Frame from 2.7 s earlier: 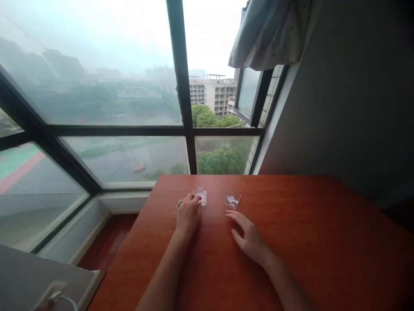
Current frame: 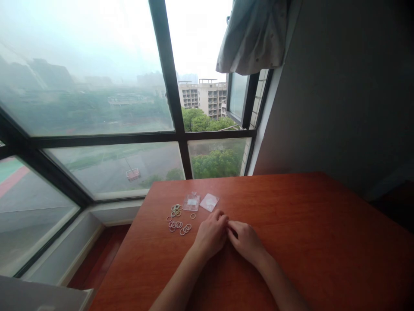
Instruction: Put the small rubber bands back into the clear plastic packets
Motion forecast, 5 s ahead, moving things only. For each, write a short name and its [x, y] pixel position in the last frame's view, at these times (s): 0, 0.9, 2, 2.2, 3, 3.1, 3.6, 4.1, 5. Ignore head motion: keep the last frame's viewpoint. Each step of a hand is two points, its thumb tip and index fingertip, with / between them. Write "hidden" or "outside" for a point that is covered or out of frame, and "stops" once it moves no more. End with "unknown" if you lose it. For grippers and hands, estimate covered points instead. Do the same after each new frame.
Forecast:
left hand: [224, 230]/[228, 224] [223, 227]/[227, 221] [225, 233]/[226, 233] stops

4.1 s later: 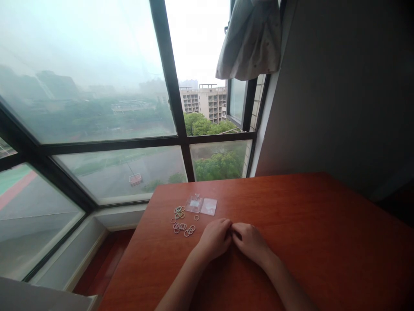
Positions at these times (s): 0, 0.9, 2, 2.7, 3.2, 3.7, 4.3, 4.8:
clear plastic case tray: [195, 204] [195, 204] [195, 204] [223, 209] [231, 211] [230, 211] [223, 211] [223, 212]
clear plastic case lid: [209, 206] [209, 206] [209, 206] [237, 206] [244, 204] [245, 206] [240, 209] [238, 209]
pile of small colored rubber bands: [182, 222] [182, 222] [187, 223] [214, 220] [218, 228] [222, 238] [220, 243] [220, 243]
left hand: [228, 235]/[230, 234] [228, 236]/[231, 234] [179, 203]/[176, 200] [216, 221]/[219, 208] [229, 233]/[235, 222] [222, 226]/[227, 213] [218, 224]/[220, 223] [214, 221]/[218, 215]
right hand: [234, 233]/[231, 237] [234, 232]/[231, 237] [233, 231]/[228, 234] [243, 220]/[241, 211] [245, 223]/[241, 208] [242, 224]/[237, 210] [239, 229]/[232, 213] [238, 229]/[230, 216]

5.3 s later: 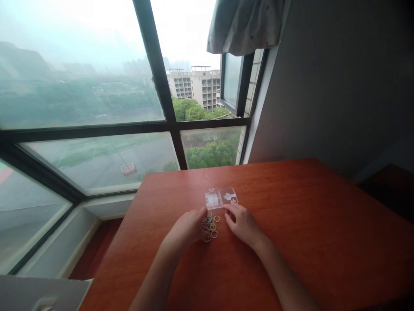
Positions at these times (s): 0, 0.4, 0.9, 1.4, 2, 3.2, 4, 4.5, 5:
pile of small colored rubber bands: [210, 228] [215, 229] [217, 227] [219, 226] [219, 230] stops
small pale rubber band: hidden hidden hidden hidden hidden hidden [219, 224] [220, 211] [208, 199]
left hand: [206, 234]/[207, 221] [213, 228]/[214, 222] [208, 238]/[209, 231] [214, 224]/[213, 222] [212, 227]/[212, 228] [204, 227]/[203, 226] [205, 214]/[208, 211] [221, 214]/[222, 215] [206, 202]/[207, 204]
right hand: [228, 214]/[221, 210] [221, 228]/[217, 220] [224, 218]/[219, 218] [229, 219]/[226, 218] [225, 222]/[221, 222] [226, 220]/[224, 221] [223, 226]/[223, 227] [224, 212]/[225, 215] [222, 220]/[222, 222]

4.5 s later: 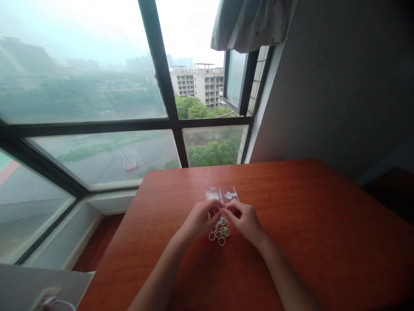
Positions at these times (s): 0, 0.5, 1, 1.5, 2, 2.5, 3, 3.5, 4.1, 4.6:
small pale rubber band: [221, 210] [209, 198] [210, 193] hidden hidden hidden hidden hidden hidden hidden
small pale rubber band: hidden hidden hidden hidden hidden [219, 224] [224, 206] [225, 205] [213, 198] [207, 195]
left hand: [221, 213]/[223, 213] [207, 200]/[208, 202] [206, 193]/[208, 192] [205, 197]/[206, 197] [208, 202]/[212, 203] [209, 203]/[213, 204] [220, 209]/[221, 211] [221, 209]/[223, 212] [211, 199]/[212, 201] [204, 195]/[205, 197]
right hand: [225, 211]/[226, 214] [223, 218]/[222, 221] [221, 225]/[219, 223] [222, 225]/[220, 225] [222, 225]/[220, 225] [222, 225]/[220, 226] [227, 209]/[227, 211] [227, 207]/[228, 210] [227, 209]/[227, 212] [224, 216]/[223, 218]

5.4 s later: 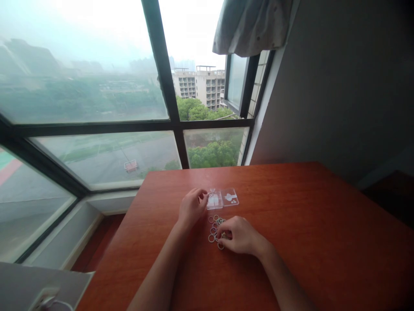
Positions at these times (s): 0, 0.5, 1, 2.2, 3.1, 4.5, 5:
small pale rubber band: [221, 245] [219, 235] [228, 208] [207, 196] hidden hidden hidden
small pale rubber band: hidden hidden hidden hidden [219, 228] [225, 209] [223, 207]
left hand: [207, 196]/[207, 196] [208, 196]/[209, 197] [227, 210]/[227, 211] [204, 197]/[206, 198] [203, 198]/[205, 199] [221, 212]/[223, 214] [219, 210]/[221, 211]
right hand: [222, 240]/[217, 241] [221, 235]/[219, 236] [230, 207]/[231, 210] [226, 215]/[226, 218] [222, 230]/[219, 230] [227, 210]/[228, 213] [227, 210]/[227, 213]

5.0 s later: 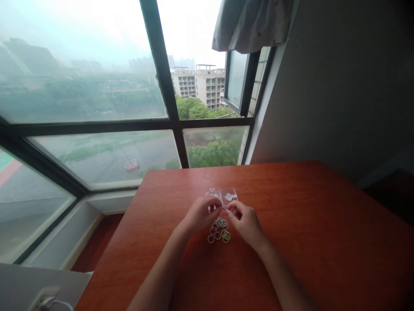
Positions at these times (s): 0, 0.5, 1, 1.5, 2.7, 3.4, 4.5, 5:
small pale rubber band: [223, 207] [208, 194] [208, 196] hidden hidden hidden hidden hidden
small pale rubber band: [211, 239] [211, 239] [211, 239] [211, 239] [213, 238] [226, 206] [207, 196] hidden
left hand: [219, 210]/[221, 211] [205, 195]/[207, 196] [205, 196]/[207, 196] [203, 194]/[205, 194] [204, 197]/[206, 196] [223, 205]/[225, 207] [204, 196]/[206, 196] [205, 194]/[205, 195]
right hand: [227, 210]/[227, 213] [227, 212]/[225, 214] [227, 213]/[225, 215] [224, 216]/[222, 219] [216, 239]/[212, 236] [227, 207]/[227, 211] [227, 209]/[226, 214] [227, 215]/[225, 218]

